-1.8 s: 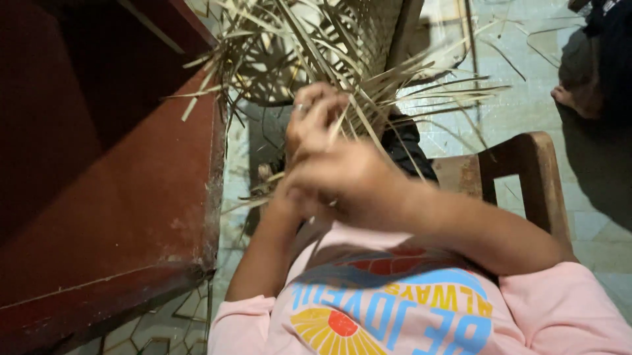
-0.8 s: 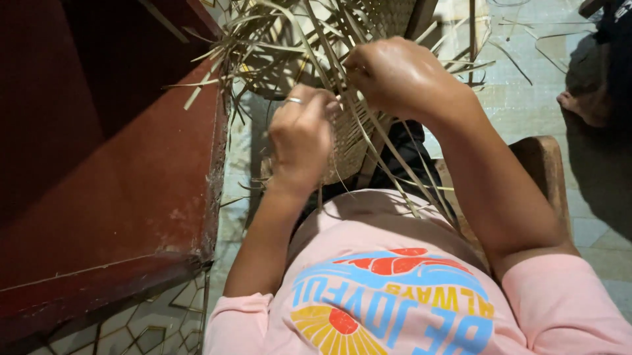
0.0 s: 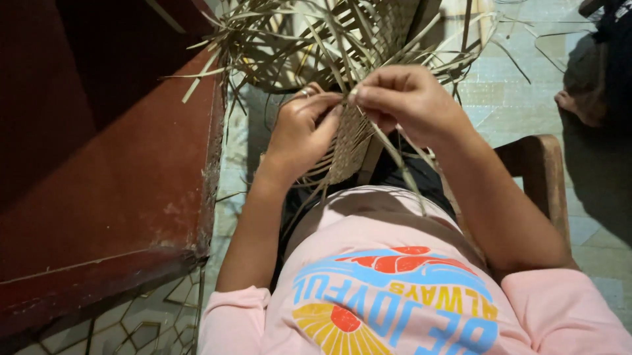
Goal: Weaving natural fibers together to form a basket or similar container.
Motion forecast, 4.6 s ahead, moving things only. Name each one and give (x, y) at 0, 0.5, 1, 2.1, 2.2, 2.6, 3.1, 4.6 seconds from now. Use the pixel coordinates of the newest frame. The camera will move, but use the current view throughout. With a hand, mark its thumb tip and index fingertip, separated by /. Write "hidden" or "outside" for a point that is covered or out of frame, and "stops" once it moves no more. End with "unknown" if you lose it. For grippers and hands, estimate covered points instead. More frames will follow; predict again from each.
partly woven palm-fiber basket: (351, 79) (353, 76) (358, 72) stops
left hand: (341, 110)/(343, 97) (345, 107)/(346, 94) (349, 103)/(347, 108) (346, 101)/(348, 98) (344, 97)/(346, 97) (346, 98)/(344, 97) (343, 95)/(344, 91) (352, 93)/(354, 94)
right hand: (356, 94)/(354, 102) (403, 73)/(402, 70) (359, 98)/(352, 88) (354, 116)/(357, 124) (348, 120)/(354, 118) (358, 127)/(354, 123) (380, 75)/(385, 53) (364, 138)/(364, 128)

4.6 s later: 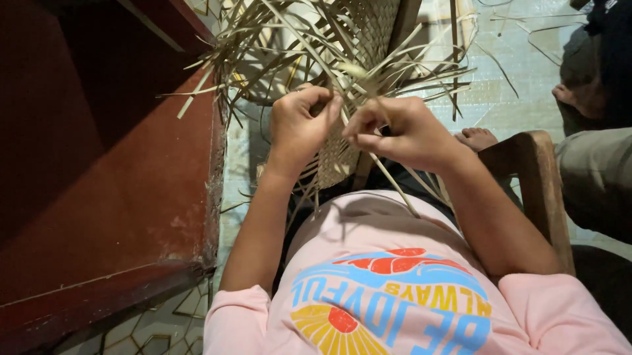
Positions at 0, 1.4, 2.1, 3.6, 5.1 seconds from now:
left hand: (338, 102)/(340, 102) (330, 103)/(334, 105) (338, 91)/(339, 87) (345, 86)/(342, 90) (350, 80)/(346, 69)
right hand: (352, 144)/(350, 134) (354, 94)/(356, 98) (344, 84)/(357, 87) (350, 62)/(362, 68) (349, 66)/(360, 71)

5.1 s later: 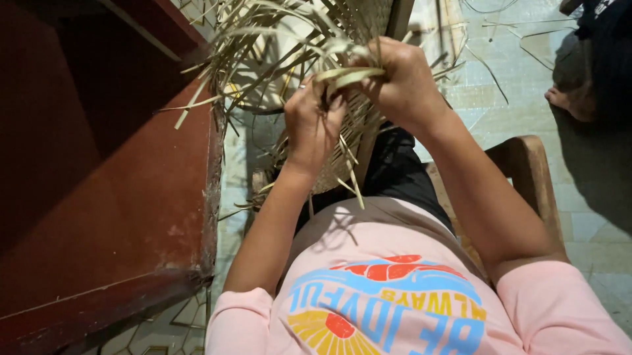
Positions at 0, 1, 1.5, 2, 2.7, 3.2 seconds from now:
left hand: (344, 89)/(340, 79) (342, 81)/(328, 109) (331, 90)/(324, 95) (343, 103)/(321, 87) (351, 90)/(344, 87) (289, 71)/(304, 72)
right hand: (342, 76)/(353, 80) (350, 132)/(330, 158) (347, 93)/(344, 76) (344, 85)/(347, 81) (268, 274)/(256, 264) (249, 320)/(262, 314)

